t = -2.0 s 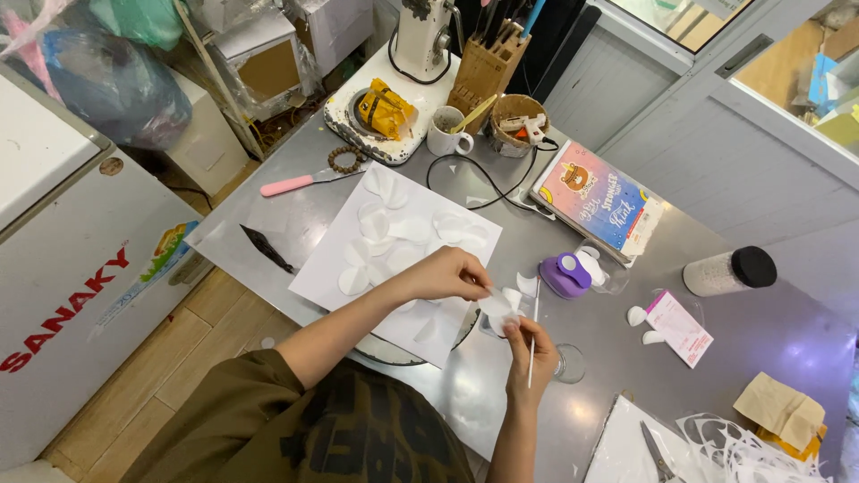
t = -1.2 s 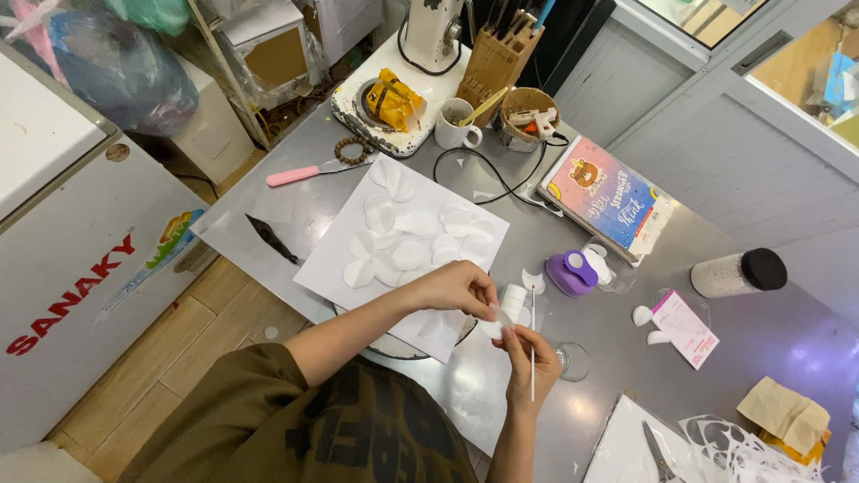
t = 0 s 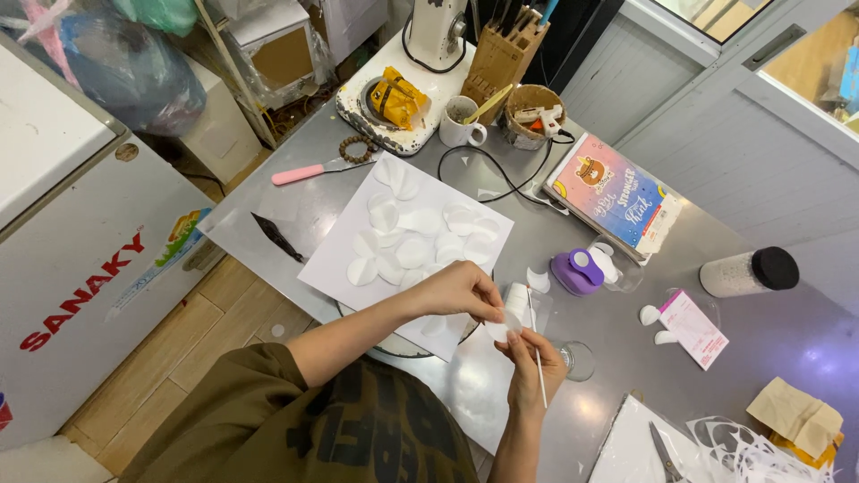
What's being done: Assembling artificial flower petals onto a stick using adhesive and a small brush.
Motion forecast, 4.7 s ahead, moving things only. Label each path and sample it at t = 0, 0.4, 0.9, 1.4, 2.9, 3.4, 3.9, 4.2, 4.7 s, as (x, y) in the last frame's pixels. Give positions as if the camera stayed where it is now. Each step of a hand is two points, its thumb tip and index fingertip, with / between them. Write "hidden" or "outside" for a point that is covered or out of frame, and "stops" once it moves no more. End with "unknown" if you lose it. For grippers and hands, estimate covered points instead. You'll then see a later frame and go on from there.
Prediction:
small white-handled brush: (538, 352) (539, 351) (540, 349) (558, 356) (524, 350) (523, 350) (522, 337) (556, 351) (554, 356)
layered white petal bundle: (502, 327) (502, 328) (505, 326) (529, 326) (494, 334) (494, 332) (512, 342) (523, 335) (512, 355)
left hand: (497, 317)/(498, 315) (498, 317)/(499, 315) (502, 310)/(503, 311) (452, 266)/(445, 255) (493, 333)/(493, 323) (494, 337)/(493, 327) (501, 328)/(509, 324) (502, 353)/(506, 356) (500, 375)/(511, 343)
right hand: (514, 336)/(518, 326) (515, 335)/(519, 329) (519, 335)/(522, 327) (539, 339)/(541, 335) (509, 346)/(506, 338) (505, 348)/(503, 342) (534, 348)/(526, 343) (532, 346)/(542, 329) (526, 355)/(535, 331)

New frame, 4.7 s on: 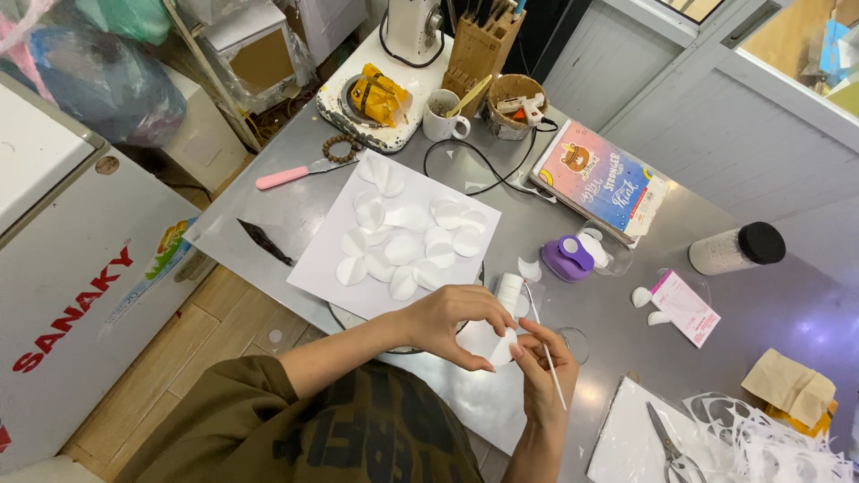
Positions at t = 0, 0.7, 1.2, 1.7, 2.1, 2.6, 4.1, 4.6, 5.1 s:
small white-handled brush: (545, 346) (616, 358) (621, 377) (562, 396) (579, 392) (465, 315) (551, 354) (573, 350) (601, 357)
layered white petal bundle: (502, 347) (484, 311) (486, 319) (503, 348) (487, 322) (433, 272) (482, 330) (487, 299) (482, 311)
left hand: (488, 368)/(498, 335) (471, 317)/(482, 302) (473, 318)/(484, 304) (485, 350)/(498, 338) (475, 333)/(487, 314) (420, 286)/(426, 256) (487, 340)/(494, 330) (478, 295)/(487, 286) (470, 301)/(482, 296)
right hand: (517, 347)/(526, 322) (616, 336)/(604, 346) (632, 366)/(618, 368) (587, 413)/(564, 388) (592, 409)/(577, 370) (420, 329)/(443, 310) (472, 336)/(507, 331) (575, 365)/(579, 330) (595, 340)/(590, 345)

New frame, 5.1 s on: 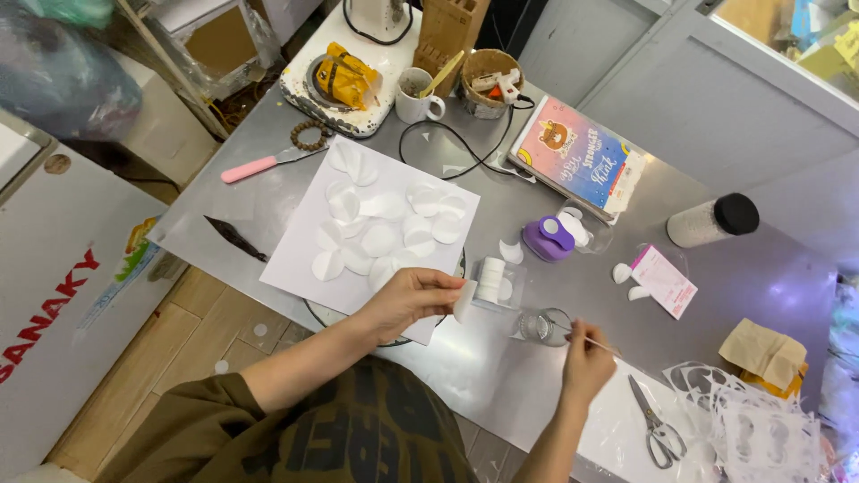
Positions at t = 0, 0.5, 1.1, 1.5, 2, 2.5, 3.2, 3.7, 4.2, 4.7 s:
small white-handled brush: (585, 338) (558, 385) (541, 409) (555, 391) (556, 388) (542, 359) (513, 353) (505, 342) (528, 342) (522, 344)
layered white petal bundle: (464, 301) (480, 336) (477, 332) (479, 344) (480, 345) (488, 340) (492, 317) (497, 326) (511, 325) (502, 326)
left hand: (452, 292)/(464, 286) (466, 322)/(481, 317) (463, 319)/(479, 314) (468, 330)/(484, 326) (468, 332)/(485, 326) (473, 338)/(488, 324) (474, 327)/(484, 306) (472, 345)/(474, 339) (415, 272)/(419, 258) (402, 263)/(388, 255)
right hand: (578, 322)/(574, 327) (559, 390)/(554, 364) (541, 409)/(531, 388) (561, 387)/(548, 373) (568, 384)/(554, 371) (527, 352)/(525, 343) (493, 346)/(506, 327) (503, 341)/(502, 333) (521, 335)/(522, 330) (512, 333)/(514, 329)

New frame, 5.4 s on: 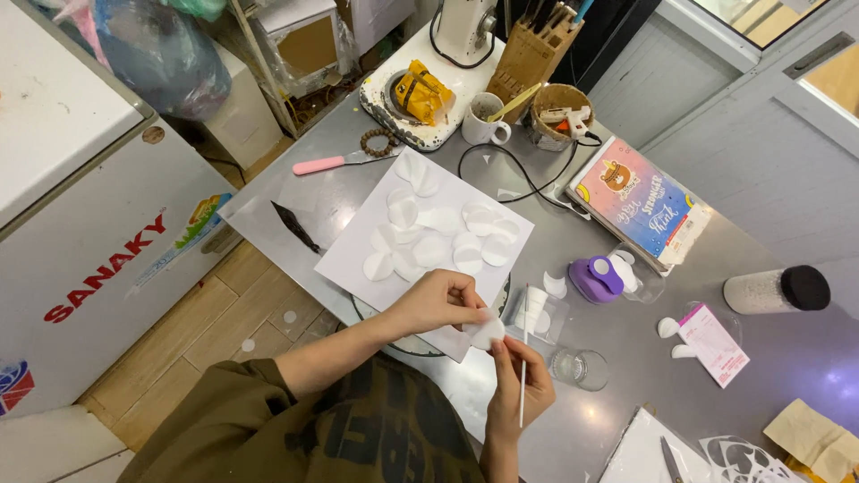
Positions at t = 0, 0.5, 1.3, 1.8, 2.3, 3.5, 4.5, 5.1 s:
small white-handled brush: (523, 358) (531, 358) (538, 361) (531, 367) (545, 358) (545, 363) (544, 367) (548, 370)
layered white petal bundle: (489, 333) (496, 332) (504, 334) (509, 333) (524, 338) (527, 345) (528, 360) (528, 365)
left hand: (483, 316)/(466, 315) (493, 324)/(475, 324) (505, 319)/(508, 317) (508, 339)/(515, 333) (510, 339)/(518, 329) (508, 365)/(524, 334) (507, 376)/(535, 346) (507, 385)/(536, 356)
right hand: (499, 345)/(507, 338) (505, 342)/(513, 338) (513, 344)/(520, 341) (508, 349)/(515, 347) (522, 351)/(532, 339) (531, 357)/(539, 347) (541, 372)/(537, 372) (529, 376)/(541, 373)

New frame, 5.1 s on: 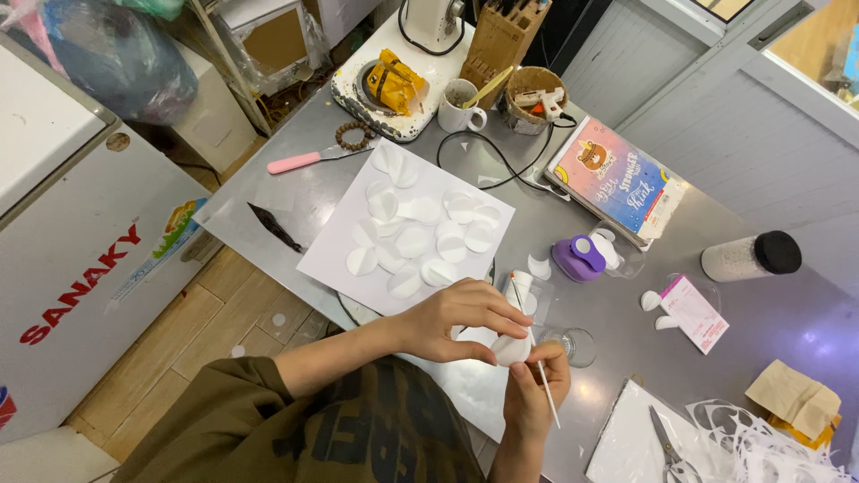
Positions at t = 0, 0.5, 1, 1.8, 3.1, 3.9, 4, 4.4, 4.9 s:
small white-handled brush: (536, 353) (535, 353) (532, 354) (606, 353) (594, 387) (547, 354) (525, 327) (516, 325) (489, 335)
layered white petal bundle: (511, 349) (509, 351) (507, 346) (616, 346) (646, 344) stops
round white petal: hidden hidden hidden hidden hidden (457, 222) (463, 236) (484, 294) (456, 308)
left hand: (493, 371)/(520, 340) (497, 374)/(520, 337) (497, 377)/(526, 333) (475, 351)/(503, 306) (429, 221)/(427, 200) (453, 232)/(442, 218) (458, 248)/(449, 229) (451, 236)/(444, 234) (442, 198)/(434, 181)
right hand: (517, 360)/(529, 356) (517, 365)/(526, 356) (519, 363)/(523, 355) (611, 340)/(620, 353) (599, 363)/(590, 355) (537, 319)/(541, 311) (506, 299)/(512, 284) (492, 301)/(497, 296) (467, 314)/(471, 307)

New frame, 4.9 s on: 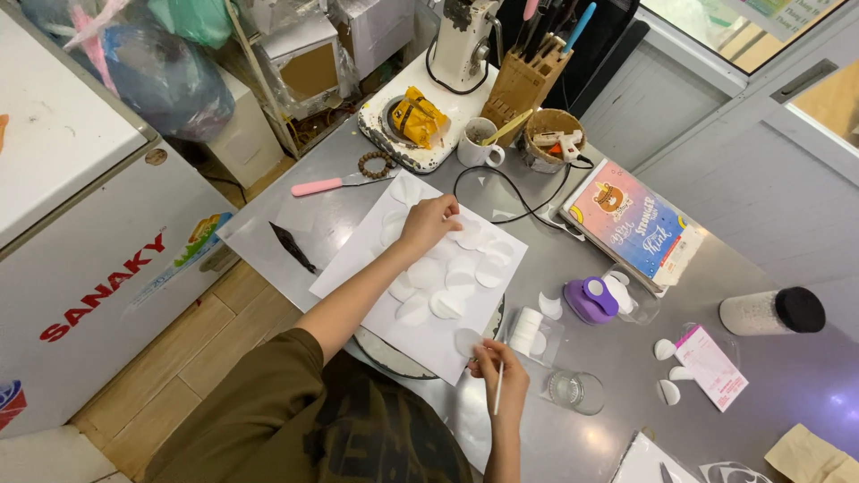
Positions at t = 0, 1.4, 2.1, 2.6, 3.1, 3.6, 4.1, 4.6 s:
small white-handled brush: (501, 372) (524, 398) (513, 401) (557, 409) (552, 404) (541, 373) (487, 348) (528, 375)
round white petal: (468, 342) (487, 363) (480, 372) (528, 372) (524, 369) (509, 336) (474, 292) (478, 308)
round white petal: hidden hidden hidden (460, 332) (460, 332) (460, 332) (460, 332) (500, 347)
left hand: (460, 230)/(454, 214) (483, 348)/(482, 333) (458, 375)/(467, 368) (435, 245)/(435, 233) (434, 229)/(436, 228) (495, 339)/(506, 323) (461, 292)/(471, 282) (466, 307)/(476, 299)
right hand: (480, 348)/(484, 342) (490, 381)/(503, 358) (477, 394)/(489, 368) (534, 379)/(545, 370) (531, 374)/(536, 368) (509, 350)/(525, 335) (459, 342)/(476, 322) (508, 349)/(506, 337)

